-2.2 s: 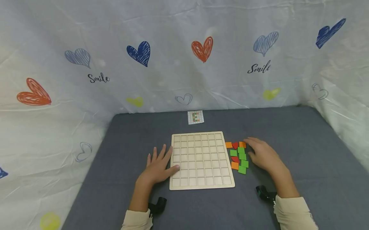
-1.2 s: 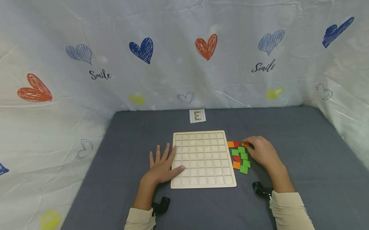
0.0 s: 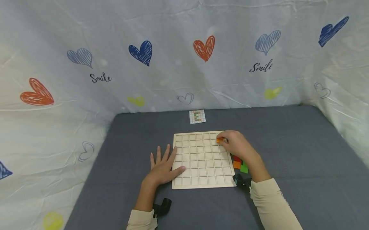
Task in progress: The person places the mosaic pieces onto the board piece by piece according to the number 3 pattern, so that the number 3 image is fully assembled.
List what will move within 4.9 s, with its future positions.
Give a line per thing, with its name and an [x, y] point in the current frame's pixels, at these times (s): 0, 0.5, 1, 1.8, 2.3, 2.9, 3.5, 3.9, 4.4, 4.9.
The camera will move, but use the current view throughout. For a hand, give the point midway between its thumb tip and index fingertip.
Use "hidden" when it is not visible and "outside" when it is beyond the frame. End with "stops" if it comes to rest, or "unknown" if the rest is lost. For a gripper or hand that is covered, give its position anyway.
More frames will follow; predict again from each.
orange square tile: [220, 141] [210, 141] [208, 142] stops
green square tile: [244, 169] [244, 169] [244, 169] [244, 169] [244, 169] [244, 169] [245, 171] [246, 172] [245, 168] [236, 161]
right hand: [217, 141] [208, 141] [206, 142] [206, 152] [222, 161] [241, 171] [242, 175] [242, 174] [241, 170] [232, 163]

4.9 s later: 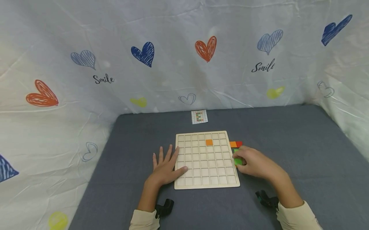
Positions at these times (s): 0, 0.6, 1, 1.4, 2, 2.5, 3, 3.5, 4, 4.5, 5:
green square tile: [238, 162] [223, 152] [216, 150] [210, 148] [204, 143] stops
right hand: [235, 163] [220, 153] [212, 150] [209, 147] [204, 144] [202, 146] [224, 140] [236, 145] [242, 142] stops

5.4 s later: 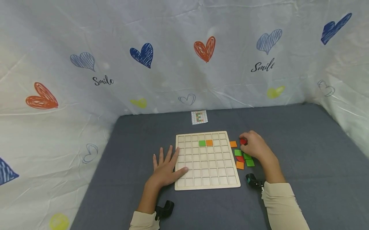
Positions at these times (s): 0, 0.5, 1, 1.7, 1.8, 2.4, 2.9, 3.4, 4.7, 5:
red quarter-circle tile: [243, 142] [243, 142] [243, 142] [239, 141] [237, 140] [231, 140] [225, 139] [219, 140] [202, 143] [199, 143]
right hand: [240, 142] [240, 143] [243, 143] [237, 142] [236, 142] [230, 142] [224, 141] [219, 140] [200, 144] [197, 145]

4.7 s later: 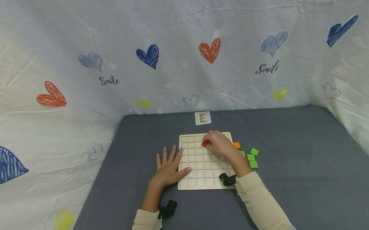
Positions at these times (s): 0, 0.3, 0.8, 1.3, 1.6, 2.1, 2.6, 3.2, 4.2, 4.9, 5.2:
right hand: [204, 145] [201, 145] [198, 145] [198, 146] [198, 146] [197, 148] [204, 156] [221, 160] [253, 155] [253, 152] [248, 152]

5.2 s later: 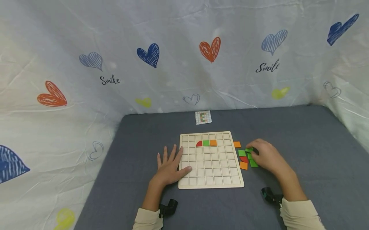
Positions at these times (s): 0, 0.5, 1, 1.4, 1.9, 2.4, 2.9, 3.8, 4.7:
green square tile: [249, 150] [238, 149] [229, 149] [222, 149] [215, 149] [208, 150] [203, 150] [199, 151] [199, 151]
right hand: [248, 151] [237, 150] [228, 149] [221, 149] [214, 149] [207, 150] [202, 151] [200, 151] [198, 155]

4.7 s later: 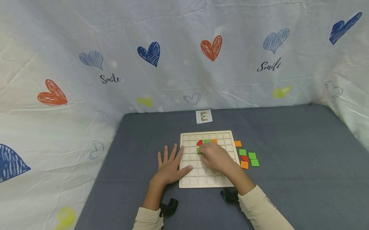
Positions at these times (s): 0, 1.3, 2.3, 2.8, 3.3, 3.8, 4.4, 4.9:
right hand: [199, 155] [205, 157] [236, 144] [237, 144] [237, 144] [236, 144] [235, 144] [231, 145]

